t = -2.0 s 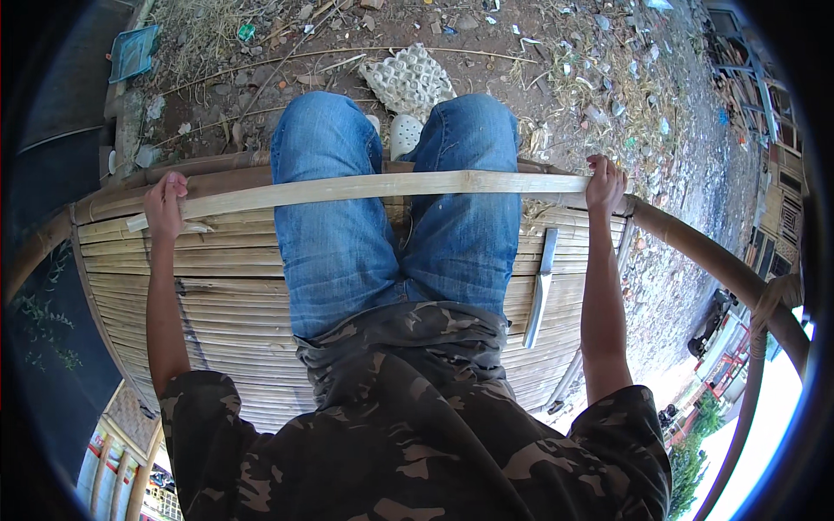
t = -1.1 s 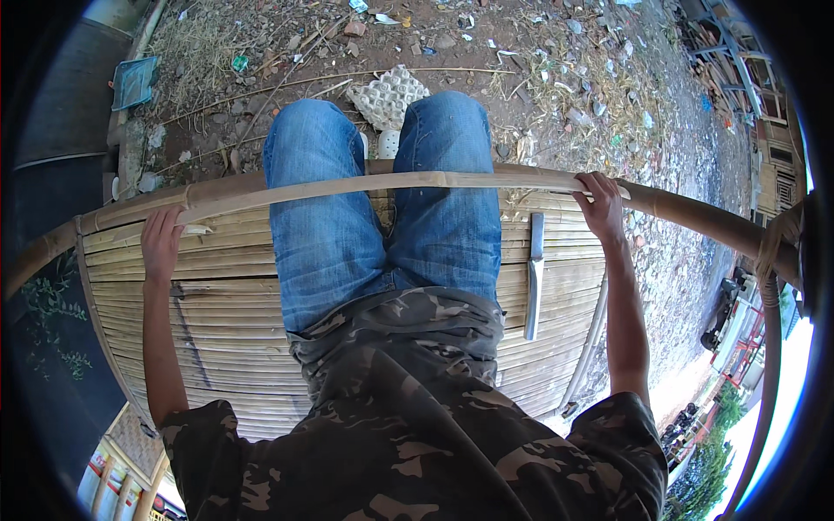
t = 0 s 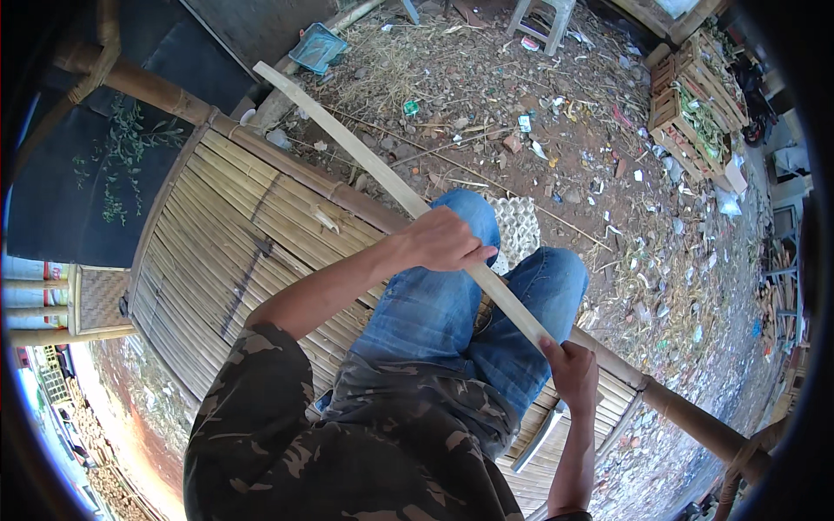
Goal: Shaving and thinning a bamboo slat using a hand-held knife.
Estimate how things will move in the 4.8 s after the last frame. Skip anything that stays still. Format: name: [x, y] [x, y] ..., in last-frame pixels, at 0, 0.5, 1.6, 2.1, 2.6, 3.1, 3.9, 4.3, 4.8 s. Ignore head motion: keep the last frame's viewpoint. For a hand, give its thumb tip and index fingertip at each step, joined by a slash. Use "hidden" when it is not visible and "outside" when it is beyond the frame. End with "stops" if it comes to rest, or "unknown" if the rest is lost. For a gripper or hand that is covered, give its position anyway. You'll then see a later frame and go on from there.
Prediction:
long flat bamboo slat: [420, 208] [412, 168] [376, 190] [372, 176] [383, 161] [396, 165] [452, 214] [459, 226] [427, 193]
left hand: [488, 251]/[451, 253] [475, 251]/[464, 243] [358, 112]/[370, 119] [336, 68]/[347, 71] [282, 43]/[301, 44] [215, 60]/[238, 52] [291, 112]/[303, 106] [373, 146]/[382, 134] [402, 161]/[411, 158]
right hand: [544, 339]/[558, 366] [492, 345]/[494, 361] [419, 345]/[418, 329] [452, 381]/[452, 370] [540, 372]/[543, 370] [592, 362]/[600, 355] [580, 313]/[587, 312] [546, 335]/[567, 318] [531, 361]/[535, 360]

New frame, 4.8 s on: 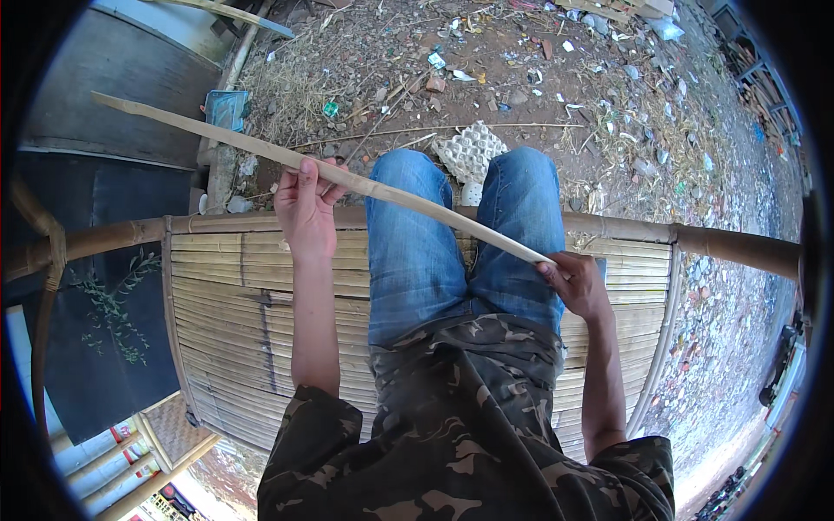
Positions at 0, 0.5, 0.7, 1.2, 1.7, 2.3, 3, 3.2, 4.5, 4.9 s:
long flat bamboo slat: [341, 178] [397, 196] [401, 202] [419, 207] [416, 218] [413, 222] [418, 223] [418, 228] [407, 236] [425, 242]
left hand: [302, 168]/[310, 160] [395, 197]/[376, 167] [377, 197]/[362, 169] [308, 201]/[311, 177] [254, 219]/[257, 203] [258, 227]/[268, 212] [283, 236]/[282, 212] [284, 231]/[301, 205] [299, 251]/[311, 223] [393, 249]/[398, 232]
right hand: [536, 270]/[543, 266] [504, 238]/[512, 232] [504, 238]/[513, 232] [600, 218]/[599, 223] [640, 219]/[636, 226] [668, 232]/[663, 244] [674, 245]/[665, 256] [686, 254]/[675, 267] [479, 222]/[466, 220] [458, 232]/[451, 228]

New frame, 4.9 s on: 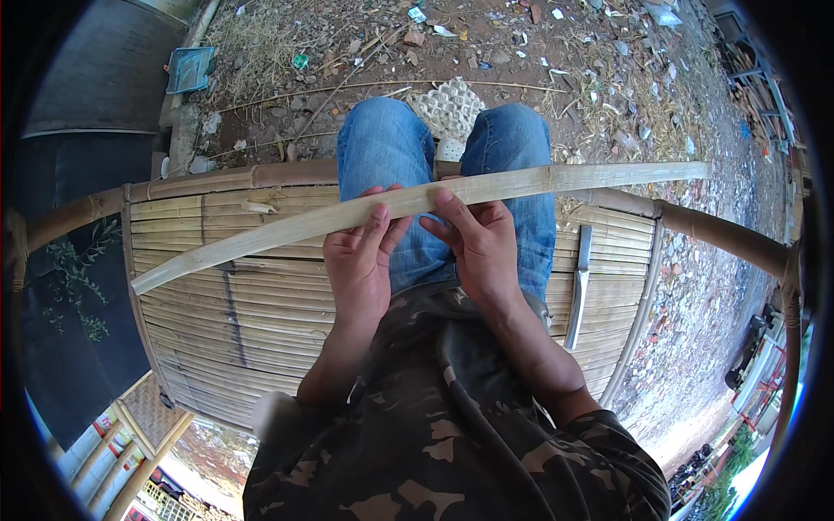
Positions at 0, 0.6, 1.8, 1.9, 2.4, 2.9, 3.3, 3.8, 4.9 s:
long flat bamboo slat: [410, 201] [426, 184] [467, 195] [466, 195] [417, 213] [424, 220] [488, 211] [487, 226] [517, 205]
steel knife with metal handle: [580, 283] [580, 283] [580, 283] [580, 283] [580, 283] [575, 271] [596, 290] [556, 238] [567, 210]
left hand: [373, 208]/[379, 189] [253, 197]/[273, 177] [283, 196]/[295, 187] [278, 196]/[290, 187] [274, 221]/[280, 206] [311, 247]/[300, 273] [513, 218]/[497, 192] [542, 199]/[532, 214] [544, 188]/[534, 209]
right hand: [450, 191]/[441, 186] [541, 182]/[531, 181] [608, 200]/[590, 191] [628, 206]/[606, 194] [628, 221]/[607, 211] [562, 279]/[584, 268] [594, 278]/[599, 265] [554, 246]/[560, 229] [564, 219]/[573, 207]

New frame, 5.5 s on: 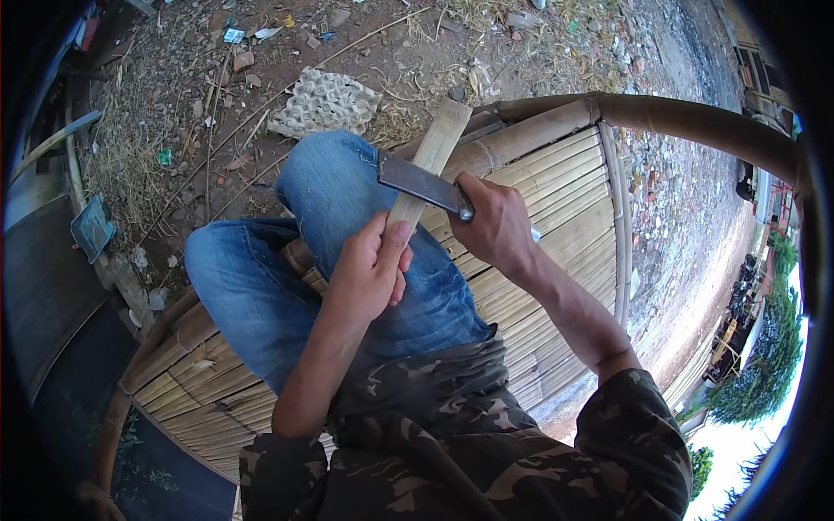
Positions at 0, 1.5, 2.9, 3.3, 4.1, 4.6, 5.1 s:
long flat bamboo slat: [394, 241] [402, 239] [409, 236] [409, 241] [414, 239] [393, 239] [379, 241]
steel knife with metal handle: [456, 204] [464, 203] [469, 181] [484, 202] [488, 189] [471, 177] [458, 168]
left hand: [406, 223]/[413, 236] [406, 247]/[398, 260] [410, 255]/[395, 256] [409, 260]/[394, 259] [415, 258]/[399, 250] [386, 232]/[394, 267] [368, 225]/[386, 262]
right hand: [460, 216]/[464, 199] [464, 206]/[468, 193] [477, 190]/[483, 175] [491, 202]/[497, 190] [500, 192]/[504, 183] [472, 195]/[475, 184] [458, 187]/[463, 178]

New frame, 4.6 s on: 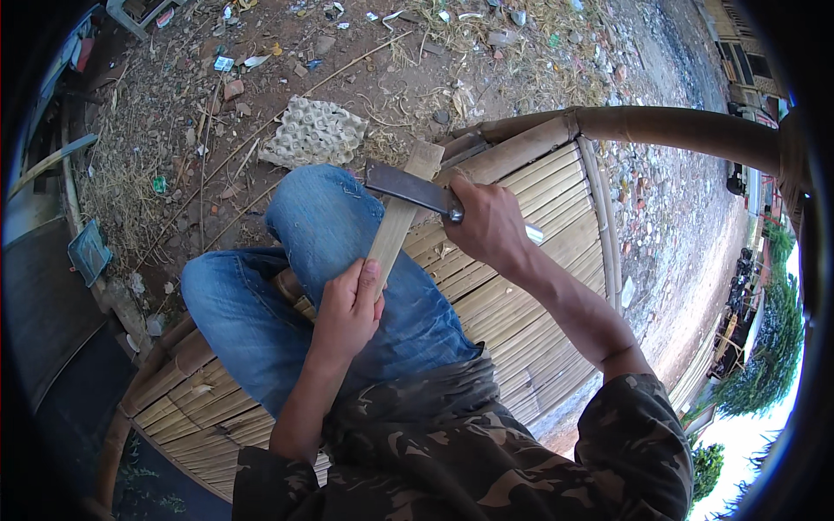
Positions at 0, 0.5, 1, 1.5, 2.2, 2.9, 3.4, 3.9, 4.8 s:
steel knife with metal handle: [450, 204] [438, 197] [428, 188] [444, 204] [472, 100] [463, 125] [429, 206] [467, 109] [454, 213]
left hand: [371, 260]/[380, 293] [354, 254]/[372, 289] unknown
right hand: [453, 221]/[456, 209] [440, 214]/[444, 205] [439, 198]/[441, 190] [445, 199]/[448, 193] [463, 117]/[465, 118] [454, 138]/[460, 138] [435, 209]/[437, 198] [463, 124]/[467, 125] [445, 212]/[454, 208]

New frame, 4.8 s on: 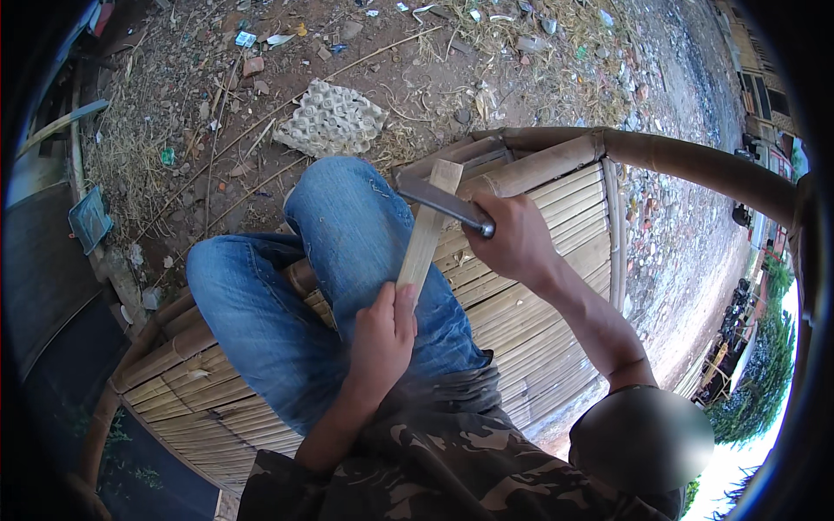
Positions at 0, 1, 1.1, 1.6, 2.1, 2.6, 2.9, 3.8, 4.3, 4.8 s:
long flat bamboo slat: [410, 277] [415, 262] [421, 271] [420, 274] [414, 275] [423, 267] [428, 273] [415, 272] [461, 310] [442, 345]
steel knife with metal handle: [480, 221] [459, 208] [495, 142] [461, 210] [541, 113] [468, 197] [490, 159] [507, 194] [521, 255] [549, 366]
left hand: [407, 286]/[405, 310] [419, 278]/[407, 288] [423, 285]/[411, 294] [424, 284]/[410, 291] [422, 284]/[410, 292] [423, 282]/[414, 276] [427, 289]/[415, 280] [416, 285]/[412, 286] [459, 323]/[467, 325] [447, 350]/[462, 335]
right hand: [471, 219]/[480, 216] [466, 205]/[467, 190] [499, 160]/[506, 156] [464, 225]/[466, 212] [529, 127]/[532, 134] [471, 203]/[475, 198] [488, 185]/[490, 180] [502, 204]/[506, 200] [509, 258]/[536, 237] [489, 309]/[495, 239]

